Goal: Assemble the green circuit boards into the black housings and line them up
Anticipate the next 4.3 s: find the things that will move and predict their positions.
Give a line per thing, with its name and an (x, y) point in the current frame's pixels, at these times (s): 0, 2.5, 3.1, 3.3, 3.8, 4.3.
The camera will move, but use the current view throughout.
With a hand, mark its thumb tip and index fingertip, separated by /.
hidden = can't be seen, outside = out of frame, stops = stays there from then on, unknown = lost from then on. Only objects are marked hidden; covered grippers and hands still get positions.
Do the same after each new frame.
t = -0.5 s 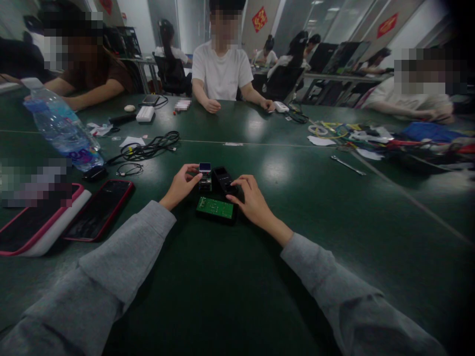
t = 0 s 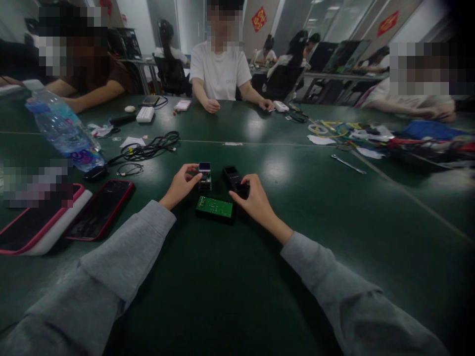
green circuit board with small display: (205, 177) (205, 177) (211, 176) (213, 176) (223, 181) (228, 182)
left hand: (201, 175)/(198, 166) (194, 173)/(198, 167) (206, 184)/(204, 168) (206, 183)/(205, 169) stops
right hand: (233, 192)/(242, 183) (344, 217)/(360, 195) (224, 193)/(219, 177) (223, 196)/(220, 179) (227, 191)/(229, 185) (239, 180)/(235, 175)

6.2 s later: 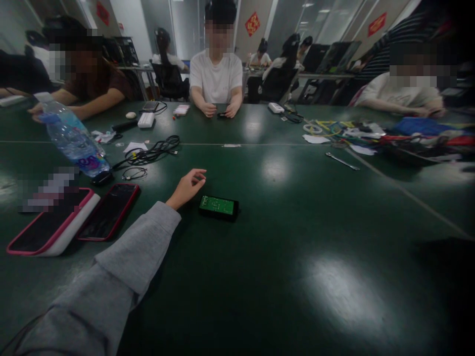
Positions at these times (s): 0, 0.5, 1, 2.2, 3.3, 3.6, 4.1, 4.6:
left hand: (204, 181)/(205, 172) (204, 181)/(206, 173) (204, 181)/(206, 173) (207, 182)/(212, 171) (211, 184)/(216, 173) (214, 186)/(215, 172) stops

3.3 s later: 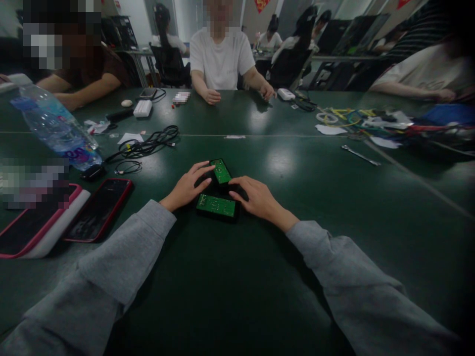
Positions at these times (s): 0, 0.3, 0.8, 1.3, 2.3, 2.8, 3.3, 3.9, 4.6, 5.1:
black housing: (217, 211) (217, 211) (217, 211) (217, 211) (230, 222) (256, 173) (239, 175) (233, 174) stops
green circuit board with small display: (217, 206) (217, 206) (217, 206) (217, 206) (230, 217) (258, 169) (239, 169) (233, 169) stops
left hand: (211, 181)/(216, 167) (213, 183)/(215, 167) (214, 185)/(216, 167) (214, 185)/(215, 167) (215, 189)/(215, 171) stops
right hand: (231, 194)/(229, 185) (232, 193)/(227, 185) (232, 193)/(227, 181) (233, 191)/(226, 182) (242, 237)/(232, 223) (255, 178)/(260, 167) (246, 181)/(241, 169) (238, 192)/(236, 173) stops

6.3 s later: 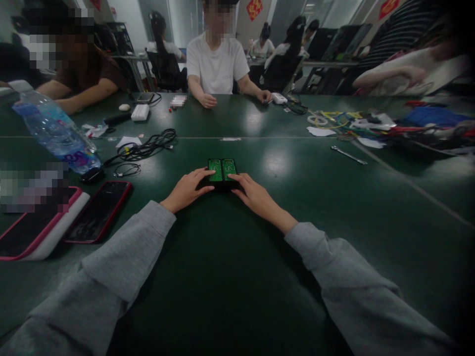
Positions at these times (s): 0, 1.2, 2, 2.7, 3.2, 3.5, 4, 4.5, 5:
left hand: (212, 187)/(214, 172) (214, 191)/(214, 171) (214, 190)/(214, 172) (214, 190)/(214, 172) (212, 186)/(212, 166) (201, 170)/(201, 161) (198, 172)/(199, 168) (202, 175)/(202, 171) (206, 179)/(206, 172)
right hand: (234, 191)/(229, 174) (234, 190)/(229, 172) (234, 190)/(230, 172) (234, 191)/(229, 172) (234, 191)/(229, 172) (235, 191)/(231, 178) (233, 193)/(233, 183) (233, 190)/(235, 183) (234, 189)/(239, 185)

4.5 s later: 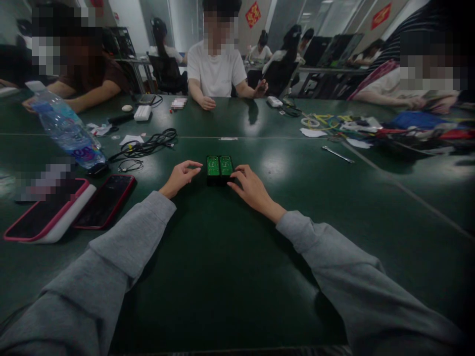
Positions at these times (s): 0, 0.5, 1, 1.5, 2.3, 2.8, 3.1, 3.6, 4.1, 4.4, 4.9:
black housing: (226, 169) (228, 170) (226, 170) (226, 169) (226, 168) (227, 168) (229, 169) (233, 171) (235, 175) (216, 177) (215, 185)
black housing with green circuit board: (213, 167) (213, 168) (213, 168) (213, 167) (213, 167) (212, 167) (207, 162) (197, 163) stops
left hand: (201, 170)/(201, 167) (205, 173)/(205, 167) (211, 186)/(211, 178) (212, 186)/(211, 178) (211, 184)/(209, 178) (211, 183)/(206, 178) (209, 177)/(201, 173) (205, 174)/(194, 171) (221, 173)/(224, 173) (203, 162)/(225, 177) (200, 164)/(221, 175)
right hand: (229, 184)/(231, 177) (230, 182)/(235, 179) (230, 184)/(229, 179) (230, 185)/(229, 178) (229, 186)/(229, 178) (229, 184)/(232, 178) (230, 182)/(240, 177) (233, 182)/(242, 175) (238, 182)/(242, 170) (225, 203)/(212, 199) (210, 198)/(220, 172)

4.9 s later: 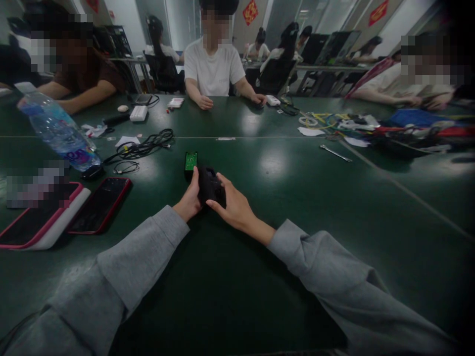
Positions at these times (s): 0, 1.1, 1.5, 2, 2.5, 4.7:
black housing: (212, 187) (253, 164) stops
green circuit board with small display: hidden (207, 185) (207, 184) (209, 176) (236, 162) (235, 163)
black housing with green circuit board: (191, 164) (191, 164) (191, 164) (191, 164) (191, 164) (178, 177)
left hand: (197, 165)/(218, 176) (194, 168)/(213, 168) (194, 167)/(215, 170) (194, 167)/(214, 170) (195, 166)/(211, 168) (168, 160)/(190, 163)
right hand: (207, 201)/(217, 174) (251, 171)/(256, 157) (208, 193)/(218, 167) (212, 187)/(209, 168) (233, 170)/(233, 155) (171, 190)/(181, 166)

